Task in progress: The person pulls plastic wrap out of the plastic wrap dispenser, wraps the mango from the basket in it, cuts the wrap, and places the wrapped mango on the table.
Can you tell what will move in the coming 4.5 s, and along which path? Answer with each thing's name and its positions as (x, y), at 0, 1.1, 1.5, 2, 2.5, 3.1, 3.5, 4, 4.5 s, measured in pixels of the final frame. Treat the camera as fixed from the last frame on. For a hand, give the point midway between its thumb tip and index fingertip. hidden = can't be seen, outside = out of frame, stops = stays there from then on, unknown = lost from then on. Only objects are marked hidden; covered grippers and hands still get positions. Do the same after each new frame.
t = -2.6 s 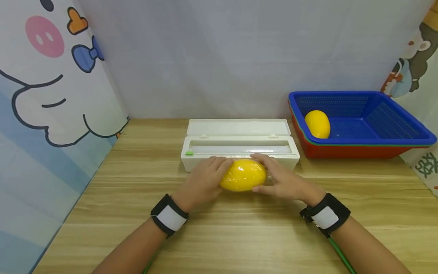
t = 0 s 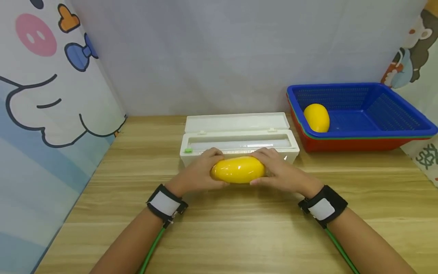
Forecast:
clear plastic wrap sheet: (239, 167) (238, 165) (238, 165) (238, 167) (237, 172) (235, 174) (232, 175) (236, 177) (233, 174)
left hand: (226, 171) (224, 170) (224, 170) (223, 168) (221, 175) (215, 172) (190, 152) (217, 180) (194, 162)
right hand: (243, 168) (244, 166) (243, 166) (244, 167) (245, 174) (244, 174) (238, 170) (211, 153) (190, 149)

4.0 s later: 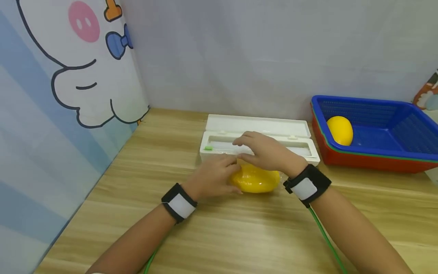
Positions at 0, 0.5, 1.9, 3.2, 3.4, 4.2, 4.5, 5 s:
green slide cutter: (208, 148) hidden (224, 150) (251, 151) (265, 151) (309, 157) (315, 158) (314, 157)
left hand: (236, 178) (215, 158) (212, 153) stops
right hand: (232, 151) (212, 145) (224, 151) (248, 152) (262, 153) (303, 159) (309, 160) (309, 159)

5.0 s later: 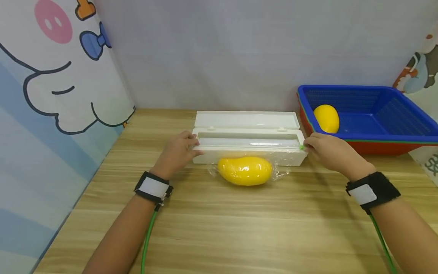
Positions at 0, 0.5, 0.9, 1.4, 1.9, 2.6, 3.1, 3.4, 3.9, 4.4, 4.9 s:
yellow mango: (245, 170) (245, 170) (245, 170) (245, 170) (245, 170) (246, 170) (246, 170) (247, 168) (245, 157) (246, 147) (248, 143)
clear plastic wrap sheet: (246, 168) (246, 168) (246, 168) (247, 168) (245, 168) (248, 167) (248, 168) (249, 166) (247, 155) (249, 145) (251, 140)
left hand: (201, 149) (204, 142) (223, 149) (220, 149) (220, 153) (229, 171) (233, 171) (235, 172) (237, 167) (238, 158) (235, 155)
right hand: (298, 150) (298, 133) (285, 122) (285, 143) (275, 154) (273, 151) (271, 148) (266, 147) (256, 147) (252, 148) (284, 127)

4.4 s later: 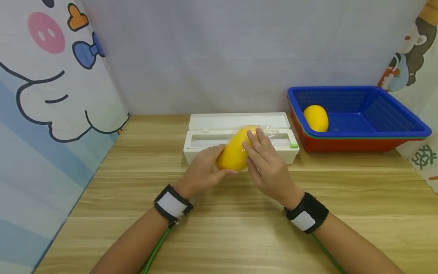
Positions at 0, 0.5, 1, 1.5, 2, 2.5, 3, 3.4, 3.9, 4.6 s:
yellow mango: (238, 148) (240, 144) (238, 142) (240, 140) (240, 139) (247, 152) (248, 157) (250, 160) (248, 162) (247, 162)
clear plastic wrap sheet: (241, 146) (243, 141) (241, 139) (241, 139) (241, 138) (247, 152) (248, 157) (249, 160) (247, 162) (246, 162)
right hand: (243, 149) (273, 127) (265, 136) (251, 144) (257, 141) (259, 138) (261, 140) (266, 146) (254, 161) (245, 157)

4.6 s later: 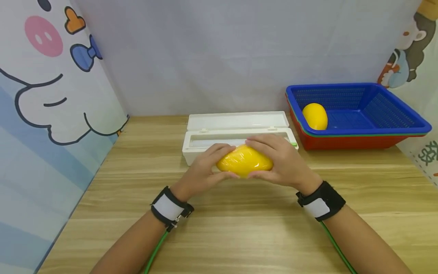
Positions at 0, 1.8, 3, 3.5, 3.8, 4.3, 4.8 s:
yellow mango: (244, 161) (241, 153) (245, 158) (240, 169) (238, 161) (236, 168) (239, 168)
clear plastic wrap sheet: (244, 161) (240, 153) (245, 158) (240, 169) (238, 161) (236, 168) (239, 168)
left hand: (234, 162) (215, 145) (230, 161) (230, 163) (227, 163) (230, 170) (232, 171)
right hand: (243, 157) (239, 158) (244, 159) (239, 171) (243, 163) (234, 170) (238, 163)

